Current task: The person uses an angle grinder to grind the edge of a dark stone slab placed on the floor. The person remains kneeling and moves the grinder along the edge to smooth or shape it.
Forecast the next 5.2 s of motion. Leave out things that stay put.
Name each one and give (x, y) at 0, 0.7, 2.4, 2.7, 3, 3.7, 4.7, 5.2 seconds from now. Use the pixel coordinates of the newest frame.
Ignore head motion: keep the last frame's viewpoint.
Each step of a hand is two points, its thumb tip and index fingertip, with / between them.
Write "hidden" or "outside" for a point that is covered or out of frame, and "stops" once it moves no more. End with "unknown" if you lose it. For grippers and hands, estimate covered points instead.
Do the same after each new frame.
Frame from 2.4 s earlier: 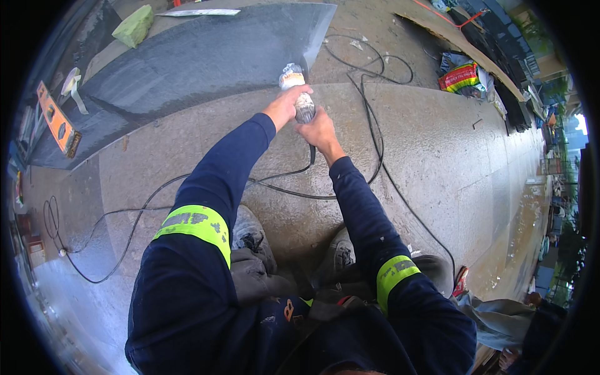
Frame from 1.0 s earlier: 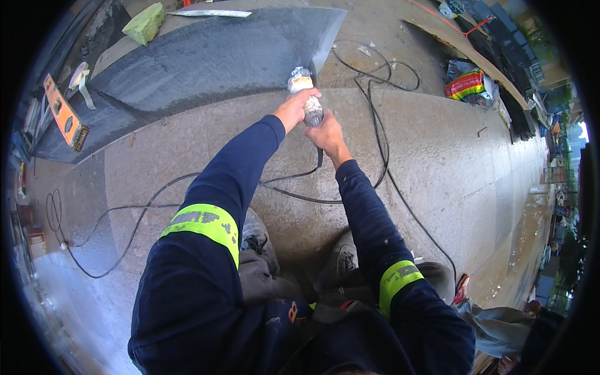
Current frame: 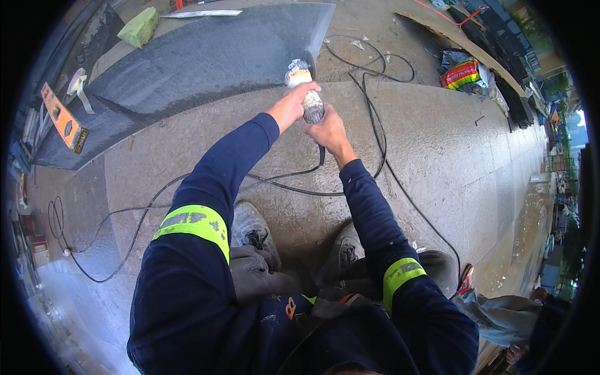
left hand: (317, 88)/(314, 88) (312, 93)/(310, 90) (306, 106)/(313, 88) (316, 85)/(311, 86) (316, 97)/(316, 91) (303, 104)/(314, 88) (321, 86)/(315, 84) (315, 89)/(312, 85)

